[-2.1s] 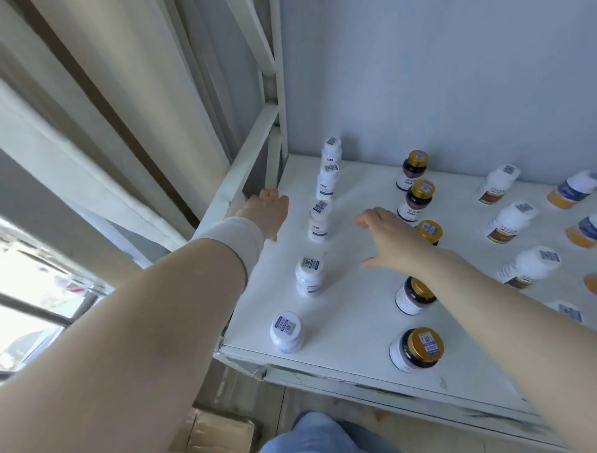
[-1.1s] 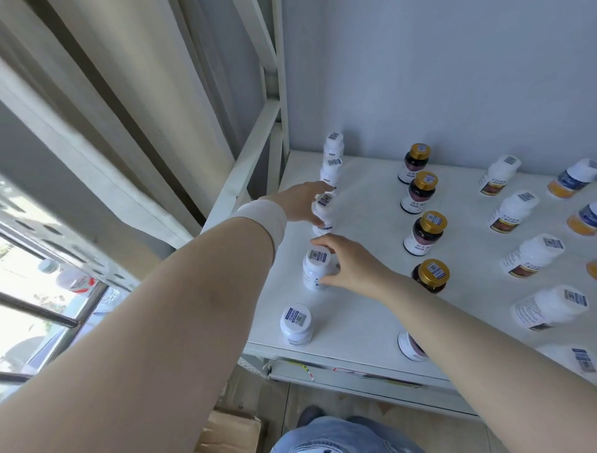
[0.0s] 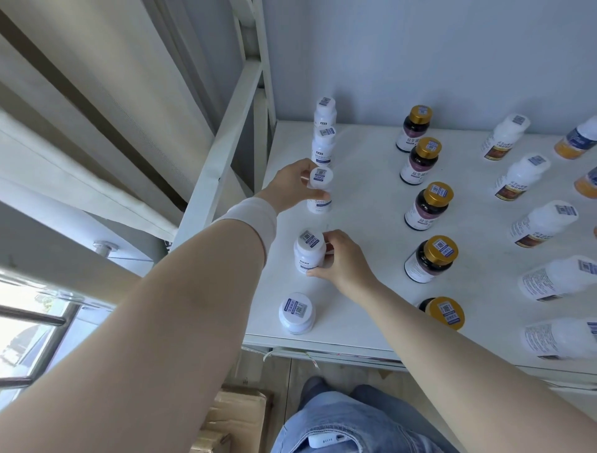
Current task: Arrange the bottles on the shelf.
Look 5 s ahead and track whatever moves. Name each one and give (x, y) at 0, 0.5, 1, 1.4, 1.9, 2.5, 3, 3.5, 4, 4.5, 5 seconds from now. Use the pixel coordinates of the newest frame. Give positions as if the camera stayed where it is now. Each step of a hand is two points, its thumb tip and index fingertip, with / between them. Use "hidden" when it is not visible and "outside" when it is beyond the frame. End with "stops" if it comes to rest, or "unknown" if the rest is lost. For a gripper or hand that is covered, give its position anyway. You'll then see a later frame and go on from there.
left hand: (330, 199)/(322, 178) (328, 202)/(322, 182) (328, 205)/(323, 183) (328, 202)/(322, 181) (287, 190)/(287, 160) (296, 148)/(290, 127) (330, 131)/(321, 113) (323, 133)/(322, 113) (301, 139)/(296, 113) (334, 166)/(325, 135) (383, 160)/(378, 138)
right hand: (309, 272)/(314, 243) (309, 272)/(314, 242) (309, 272)/(313, 242) (306, 276)/(311, 241) (376, 200)/(372, 168) (353, 166)/(354, 137) (315, 166)/(329, 145) (315, 166)/(325, 148) (368, 146)/(374, 116) (471, 170)/(477, 133) (451, 185)/(462, 152)

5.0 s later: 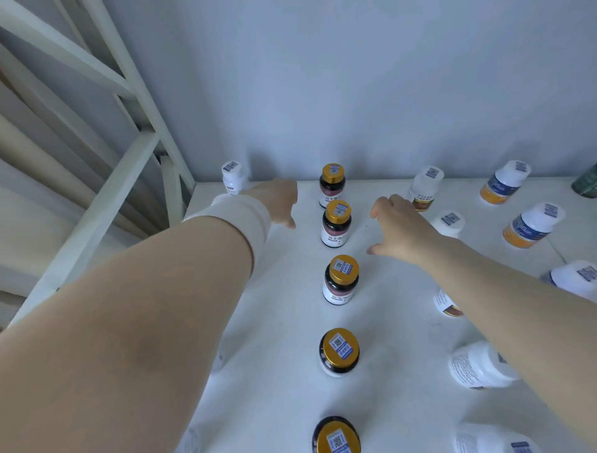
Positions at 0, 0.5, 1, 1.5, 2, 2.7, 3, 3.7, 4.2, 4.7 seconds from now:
dark bottle with gold cap: (336, 223) (336, 222) (336, 217) (335, 216) (334, 211) stops
dark bottle with gold cap: (339, 351) (339, 351) (339, 351) (339, 351) (339, 351) (339, 351) (339, 351) (337, 340) (340, 334) (334, 333)
left hand: (295, 226)/(291, 200) (337, 198)/(325, 174) (337, 191)/(328, 172) (332, 197)/(318, 172) (288, 243)/(286, 210) (285, 301)/(291, 267) (308, 305)/(305, 270) (345, 290)/(336, 253) (347, 283)/(333, 247) (310, 279)/(298, 228)
right hand: (365, 250)/(374, 212) (328, 247)/(342, 214) (330, 233)/(340, 210) (334, 238)/(346, 204) (401, 271)/(393, 230) (405, 349)/(398, 303) (362, 377)/(372, 321) (329, 368)/(344, 329) (326, 356)/(344, 323) (427, 323)/(429, 268)

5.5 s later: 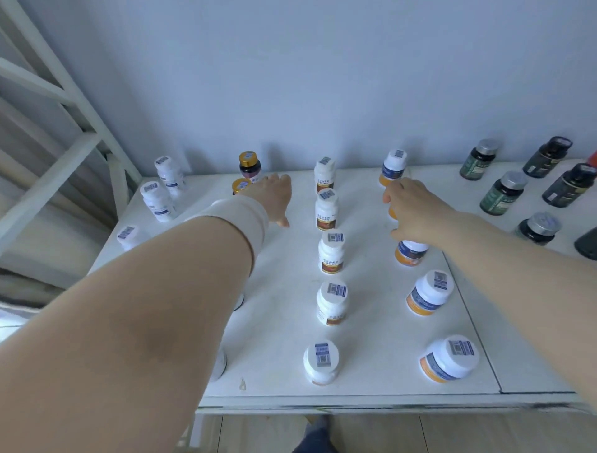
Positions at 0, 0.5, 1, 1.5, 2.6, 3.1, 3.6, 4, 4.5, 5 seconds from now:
white bottle with brown label: (326, 209) (326, 209) (326, 204) (325, 195) (324, 204) stops
left hand: (289, 222)/(281, 190) (312, 188)/(304, 163) (328, 183)/(321, 166) (328, 179)/(321, 163) (272, 269)/(274, 235) (276, 288)/(280, 254) (292, 296)/(294, 263) (335, 266)/(328, 227) (331, 255)/(327, 227) (330, 258)/(322, 225)
right hand: (396, 229)/(394, 201) (344, 229)/(347, 202) (317, 221)/(325, 199) (321, 214)/(326, 189) (410, 281)/(399, 232) (387, 326)/(385, 274) (356, 340)/(362, 295) (326, 325)/(338, 282) (317, 314)/(333, 282) (325, 317)/(338, 276)

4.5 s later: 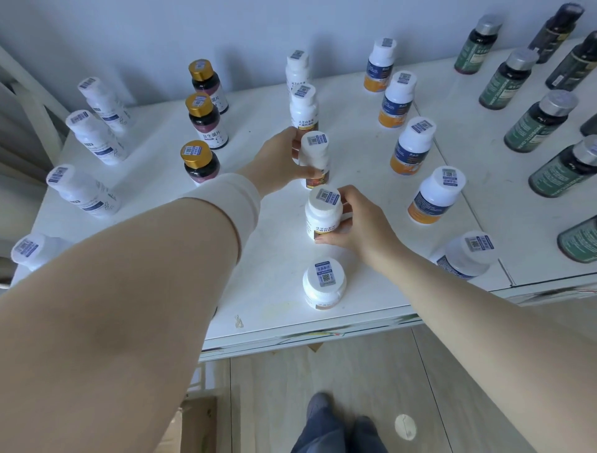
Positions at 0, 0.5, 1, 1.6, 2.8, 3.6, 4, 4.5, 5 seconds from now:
white bottle with brown label: (324, 283) (324, 283) (324, 283) (324, 283) (338, 276) stops
left hand: (320, 173)/(310, 142) (319, 176)/(305, 139) (253, 253)/(253, 203) (276, 307)/(268, 256) (335, 222)/(311, 182) (301, 237)/(283, 182) (368, 185)/(353, 124) (392, 169)/(374, 127) (371, 91)/(353, 67)
right hand: (312, 239)/(326, 201) (321, 242)/(330, 196) (427, 253)/(407, 201) (392, 353)/(387, 286) (324, 305)/(342, 259) (377, 290)/(387, 221) (550, 192)/(556, 120) (528, 174)/(524, 120) (421, 128)/(430, 91)

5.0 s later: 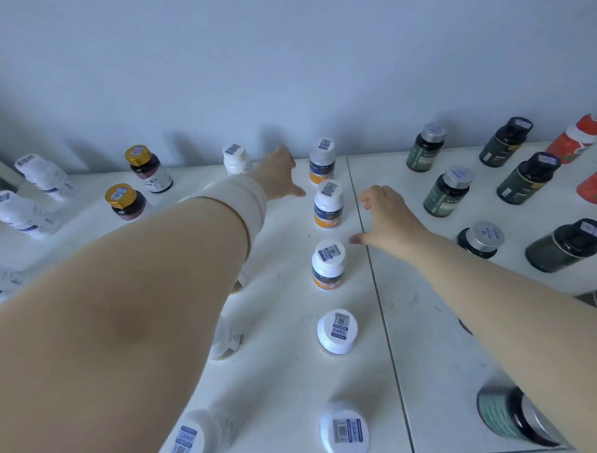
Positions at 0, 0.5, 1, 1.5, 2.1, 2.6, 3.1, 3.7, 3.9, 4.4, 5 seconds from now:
left hand: (303, 191)/(290, 164) (325, 175)/(317, 149) (326, 176)/(316, 155) (295, 189)/(287, 156) (353, 270)/(332, 212) (531, 291)/(505, 225) outside outside outside outside outside
right hand: (348, 238)/(361, 199) (316, 224)/(333, 199) (316, 219)/(328, 193) (355, 221)/(361, 179) (525, 281)/(525, 216) outside outside outside outside outside outside

